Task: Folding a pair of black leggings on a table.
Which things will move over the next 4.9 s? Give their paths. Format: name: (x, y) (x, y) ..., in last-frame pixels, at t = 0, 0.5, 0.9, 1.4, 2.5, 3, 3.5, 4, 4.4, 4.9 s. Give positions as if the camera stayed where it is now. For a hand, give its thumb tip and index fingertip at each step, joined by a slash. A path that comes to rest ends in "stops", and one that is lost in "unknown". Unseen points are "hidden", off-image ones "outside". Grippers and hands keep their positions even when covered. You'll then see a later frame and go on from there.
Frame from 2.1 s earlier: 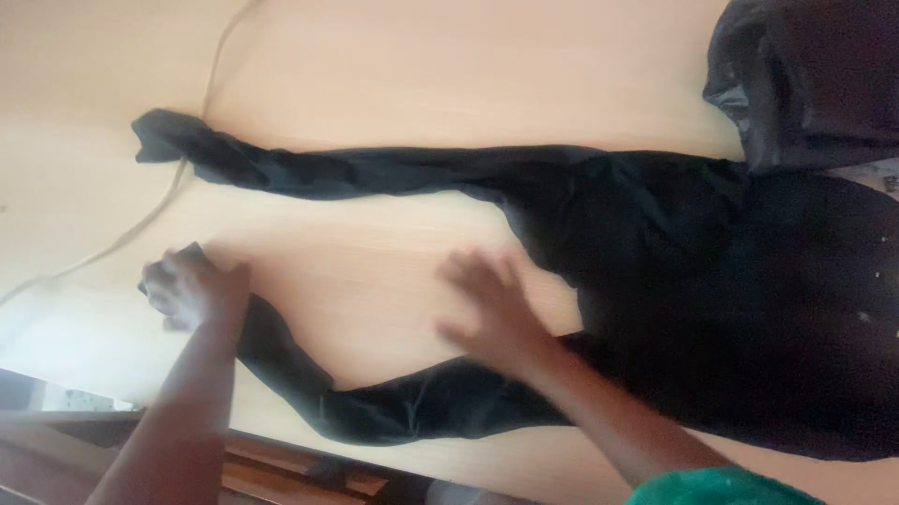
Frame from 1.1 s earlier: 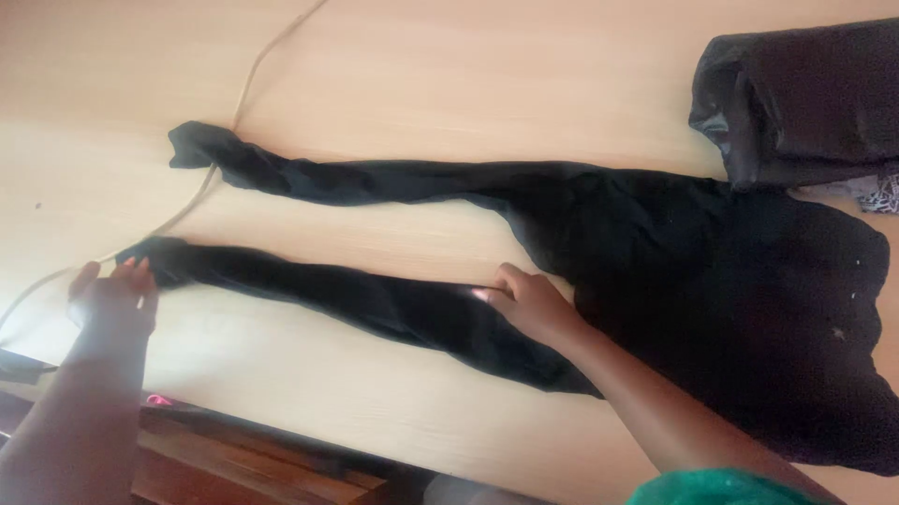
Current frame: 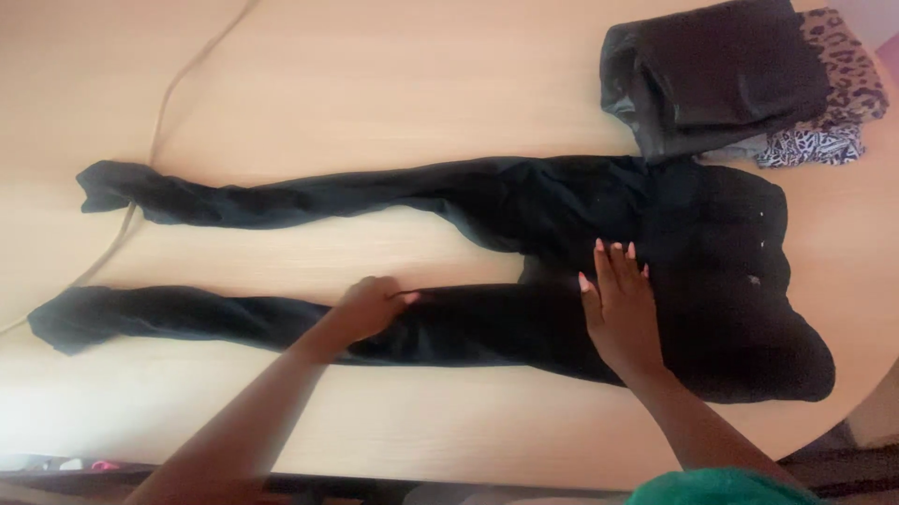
black leggings: (548, 274) (565, 262) (564, 271) (571, 283) (585, 290) (651, 301) (637, 293) (685, 285) (673, 292) (692, 290)
left hand: (419, 297)/(399, 304) (531, 294)/(519, 293) (528, 271)/(515, 280) (531, 285)/(505, 293) (542, 292)/(513, 293) (627, 311)/(614, 309) (623, 324)/(583, 336) (541, 368)/(499, 341) (439, 361)/(401, 344) (371, 329)/(336, 329)
right hand: (585, 282)/(602, 243) (602, 275)/(616, 234) (654, 275)/(670, 234) (718, 283)/(756, 239) (698, 280)/(740, 272) (777, 247)/(794, 234) (668, 303)/(675, 258) (670, 289)/(680, 248) (518, 333)/(548, 318) (514, 320)/(534, 321)

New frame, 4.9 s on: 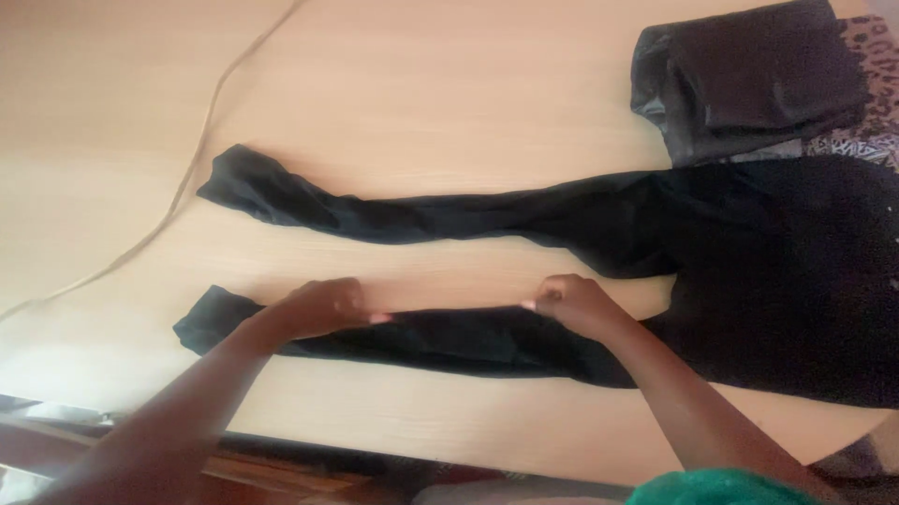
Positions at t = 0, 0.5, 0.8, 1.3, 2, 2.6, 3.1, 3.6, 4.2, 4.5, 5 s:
left hand: (382, 313)/(350, 313) (302, 319)/(285, 311) (242, 282)/(195, 284) (217, 321)/(226, 297) (210, 250)/(231, 266) (167, 257)/(186, 260) (178, 319)/(175, 315) (190, 305)/(170, 308) (199, 295)/(199, 305) (157, 266)/(172, 266) (150, 277)/(135, 248)
right hand: (520, 311)/(540, 313) (521, 326)/(533, 327) (510, 320)/(520, 321) (489, 319)/(491, 323) (494, 306)/(496, 311) (495, 306)/(501, 312) (513, 281)/(512, 281) (515, 288)/(520, 289) (508, 291)/(520, 295) (516, 288)/(520, 281) (517, 290)/(518, 292)

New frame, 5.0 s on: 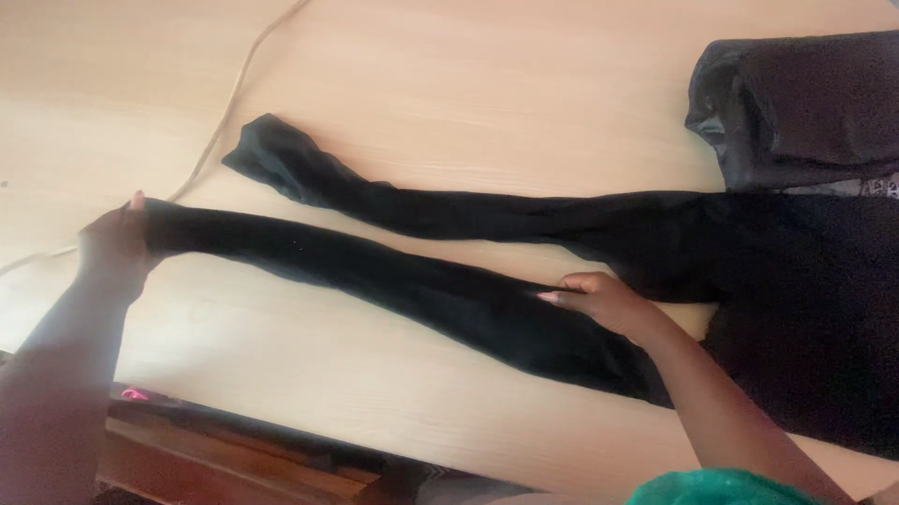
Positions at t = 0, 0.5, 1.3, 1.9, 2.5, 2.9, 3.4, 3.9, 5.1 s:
left hand: (159, 242)/(146, 209) (159, 216)/(142, 248) (154, 236)/(152, 238) (186, 239)/(198, 267) (188, 290)/(186, 272) (200, 281)/(206, 270) (182, 270)/(195, 238) (182, 279)/(193, 236) (181, 231)/(173, 242)
right hand: (550, 298)/(548, 300) (552, 284)/(561, 289) (552, 277)/(556, 287) (510, 288)/(523, 294) (518, 278)/(519, 276) (484, 289)/(499, 290) (501, 296)/(500, 290) (433, 328)/(438, 284) (426, 400)/(407, 347)

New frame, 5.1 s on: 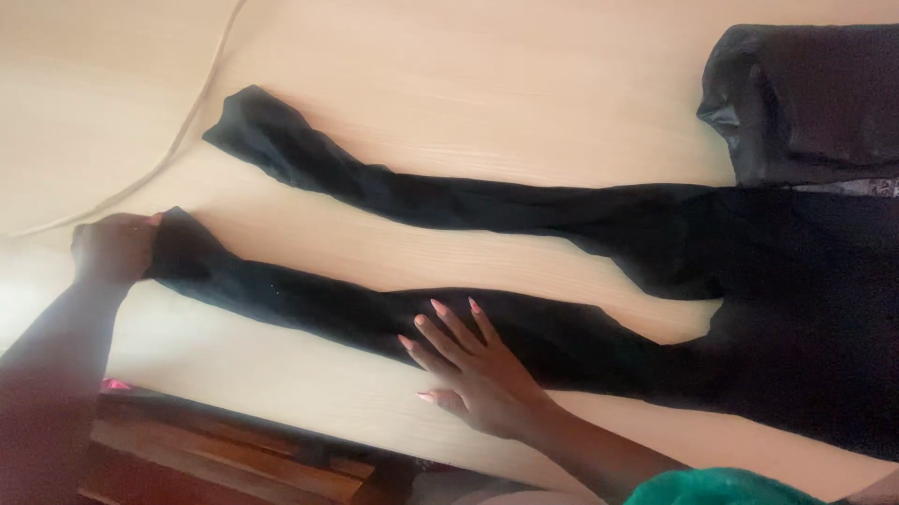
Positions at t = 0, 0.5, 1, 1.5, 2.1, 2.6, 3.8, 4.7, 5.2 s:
left hand: (158, 213)/(150, 225) (175, 234)/(187, 233) (140, 250)/(142, 262) (162, 234)/(134, 226) (319, 185)/(287, 162) (249, 174)/(199, 173) (172, 143)/(153, 152) (363, 185)/(331, 145) (421, 227)/(390, 182)
right hand: (423, 399)/(404, 343) (472, 299)/(482, 280) (493, 309)/(523, 307) (511, 285)/(537, 271) (533, 267)/(539, 243) (520, 256)/(534, 252) (537, 232)/(577, 183) (538, 232)/(559, 194) (603, 242)/(611, 211)

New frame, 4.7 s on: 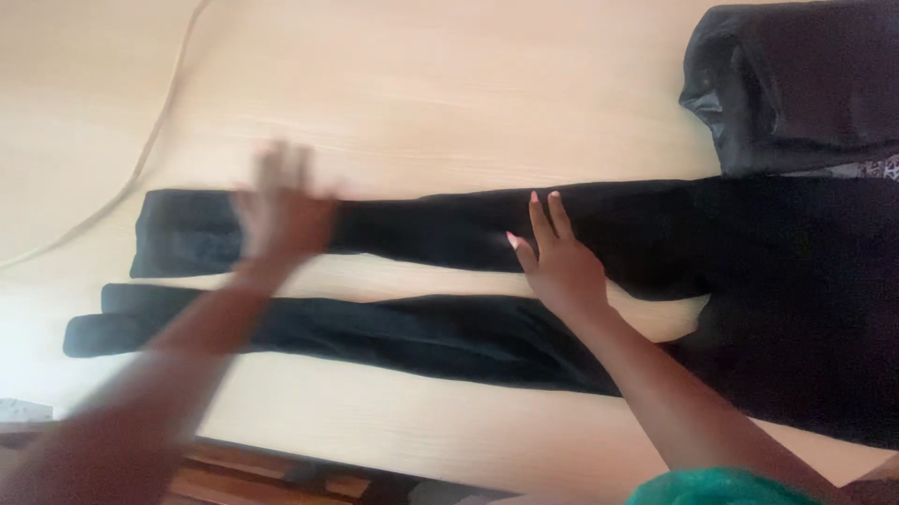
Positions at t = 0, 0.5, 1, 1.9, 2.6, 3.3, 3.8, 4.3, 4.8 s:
black leggings: (730, 302) (719, 294) (727, 297) (699, 280) (713, 292) (698, 281) (662, 274) (644, 257) (638, 249)
left hand: (336, 198)/(300, 158) (398, 237)/(363, 192) (359, 245)/(327, 205) (626, 404)/(621, 326) (590, 382)/(625, 329) (531, 333)/(530, 330) (513, 297)/(509, 303) (544, 232)/(499, 229) (548, 224)/(500, 209)
right hand: (517, 234)/(536, 194) (582, 241)/(589, 209) (623, 270)/(643, 233) (713, 358)/(740, 353) (744, 419)/(722, 333) (822, 341)/(765, 309) (833, 317)/(781, 286) (825, 223)/(819, 218) (795, 226)/(792, 223)

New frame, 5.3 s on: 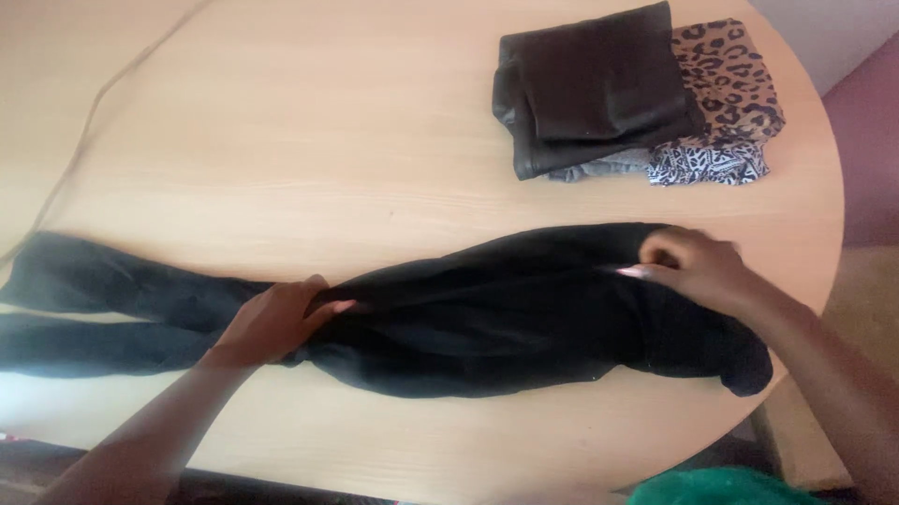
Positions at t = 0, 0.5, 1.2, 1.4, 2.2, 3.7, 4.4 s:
black leggings: (485, 320) (487, 318) (491, 314) (489, 312) (496, 321) (426, 320) (400, 308)
left hand: (347, 305)/(324, 307) (426, 301)/(399, 283) (451, 283)/(451, 278) (448, 268)/(445, 267) (451, 259)/(430, 277) (358, 294)/(337, 293) (243, 328)/(234, 321)
right hand: (637, 273)/(649, 272) (711, 304)/(732, 295) (739, 246)/(718, 256) (736, 273)/(722, 291) (757, 260)/(766, 252) (454, 276)/(473, 236) (429, 270)/(451, 238)

